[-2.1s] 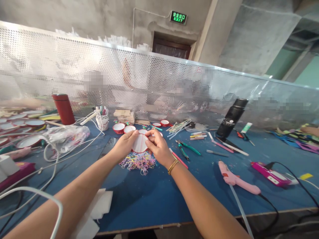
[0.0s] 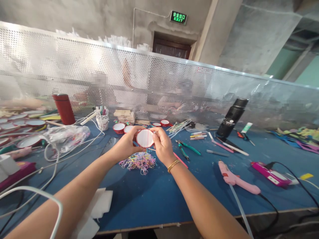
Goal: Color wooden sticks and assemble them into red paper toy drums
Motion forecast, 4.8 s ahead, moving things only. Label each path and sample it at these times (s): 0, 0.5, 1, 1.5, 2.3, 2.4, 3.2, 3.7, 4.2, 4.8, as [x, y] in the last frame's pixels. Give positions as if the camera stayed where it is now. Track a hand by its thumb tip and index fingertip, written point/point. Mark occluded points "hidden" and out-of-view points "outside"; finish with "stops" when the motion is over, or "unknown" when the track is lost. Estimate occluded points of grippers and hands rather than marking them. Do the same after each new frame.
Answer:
red paper drum with white face: [145, 139] [145, 139] [143, 140] [141, 143] [140, 143] [142, 141] [149, 141] [150, 142] [148, 145] [157, 138]
left hand: [147, 149]/[145, 130] [148, 149]/[147, 128] [147, 144]/[144, 133] [145, 136]/[143, 136] [141, 130]/[141, 139] [141, 129]/[140, 138] [142, 136]/[141, 133] [162, 164]/[154, 169] [163, 170]/[153, 173] [162, 173]/[151, 175]
right hand: [153, 133]/[150, 132] [153, 134]/[151, 130] [151, 136]/[146, 132] [149, 137]/[145, 134] [148, 138]/[143, 135] [150, 136]/[146, 133] [143, 151]/[148, 135] [146, 150]/[149, 135] [147, 153]/[147, 137] [152, 143]/[157, 135]

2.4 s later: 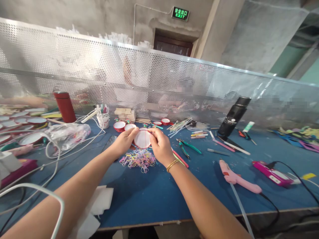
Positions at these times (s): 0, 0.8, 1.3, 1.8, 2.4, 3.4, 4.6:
red paper drum with white face: [143, 139] [148, 140] [148, 140] [145, 143] [156, 135] [151, 134] [149, 136]
left hand: [141, 128]/[141, 136] [143, 134]/[142, 132] [162, 162]/[155, 167] [164, 168]/[154, 171] [163, 171]/[151, 173] [145, 133]/[147, 138] [149, 137]/[147, 140]
right hand: [150, 135]/[146, 131] [144, 150]/[148, 133] [147, 148]/[150, 133] [147, 151]/[148, 135] [152, 141]/[157, 134] [148, 145]/[152, 126] [148, 146]/[150, 128]

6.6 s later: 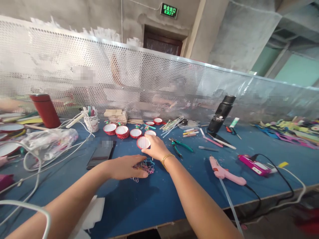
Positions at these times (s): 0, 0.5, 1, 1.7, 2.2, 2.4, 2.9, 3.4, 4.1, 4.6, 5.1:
red paper drum with white face: [144, 143] [137, 147] stops
pile of colorful rubber bands: [142, 169] [134, 168] stops
left hand: [148, 174]/[149, 158] [131, 152]/[133, 152] [130, 154]/[132, 149] [137, 144]/[139, 143] [136, 141]/[137, 142] [137, 141]/[138, 142] [132, 139]/[134, 139] [133, 135]/[128, 141] [142, 147]/[145, 143] [145, 176]/[157, 173] [149, 178]/[156, 175]
right hand: [142, 150]/[143, 135] [139, 149]/[142, 139] [149, 142]/[149, 136] [163, 150]/[165, 148] [171, 144]/[166, 144] [166, 145]/[159, 146] [163, 147]/[156, 149] [154, 134]/[149, 130] [172, 126]/[169, 126] [173, 127]/[171, 126] [166, 128]/[164, 131]

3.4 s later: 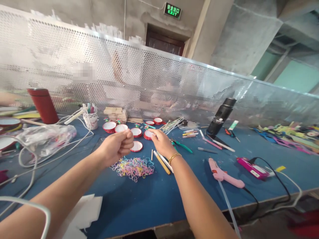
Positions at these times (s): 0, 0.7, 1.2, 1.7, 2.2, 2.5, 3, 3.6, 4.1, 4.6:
flat wooden craft stick: hidden hidden hidden hidden hidden hidden hidden [122, 119] [121, 145] [124, 145]
left hand: [134, 133]/[128, 139] [142, 146]/[145, 142] [145, 176]/[156, 173] [149, 178]/[156, 175] [153, 166]/[157, 166] [145, 160]/[153, 164] [139, 167]/[153, 167] [129, 128]/[127, 124] [125, 127]/[127, 129] [134, 130]/[136, 139]
right hand: [154, 134]/[149, 129] [172, 126]/[170, 126] [173, 127]/[171, 126] [166, 128]/[165, 131] [145, 126]/[146, 125] [142, 123]/[143, 121] [137, 121]/[138, 119] [135, 123]/[135, 125] [129, 145]/[132, 146] [162, 124]/[160, 124]

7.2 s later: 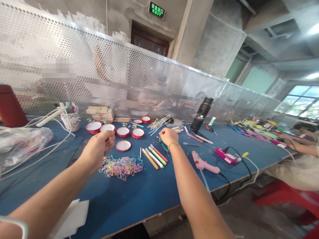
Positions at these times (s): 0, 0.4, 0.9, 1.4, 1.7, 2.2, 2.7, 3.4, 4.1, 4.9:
flat wooden craft stick: hidden [112, 150] [111, 150] [113, 148] [112, 143] [113, 144] [115, 144] [117, 140] stops
yellow marker: [151, 159] [151, 159] [151, 159] [151, 159] [151, 159] [151, 159] [151, 159] [151, 159] [153, 159] [137, 158]
left hand: [115, 135]/[109, 143] [122, 131]/[125, 133] [123, 132]/[123, 138] [122, 136]/[124, 134] [121, 131]/[123, 128] [121, 137]/[124, 134] [124, 137]/[126, 135] [126, 138]/[128, 137] [126, 139]/[128, 139] [132, 141]/[130, 144]

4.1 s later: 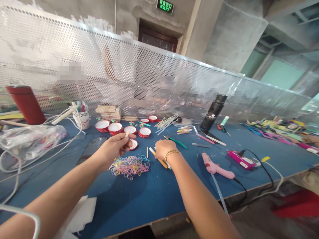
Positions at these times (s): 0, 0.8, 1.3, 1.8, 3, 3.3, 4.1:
flat wooden craft stick: [125, 138] [125, 140] [123, 139] [121, 137] [133, 154] [135, 152] [133, 147]
yellow marker: [159, 159] [143, 158] [147, 136] [160, 124] [150, 132] [152, 130] [147, 140]
left hand: [133, 137]/[135, 138] [138, 140]/[136, 142] [139, 138]/[135, 145] [134, 134]/[131, 139] [144, 145]/[144, 151] [143, 148]/[140, 157] [142, 147]/[138, 151]
right hand: [156, 157]/[156, 151] [140, 154]/[143, 155] [144, 127]/[141, 134] [158, 120]/[154, 116] [137, 136]/[143, 131] [144, 130]/[145, 128] [143, 137]/[142, 138]

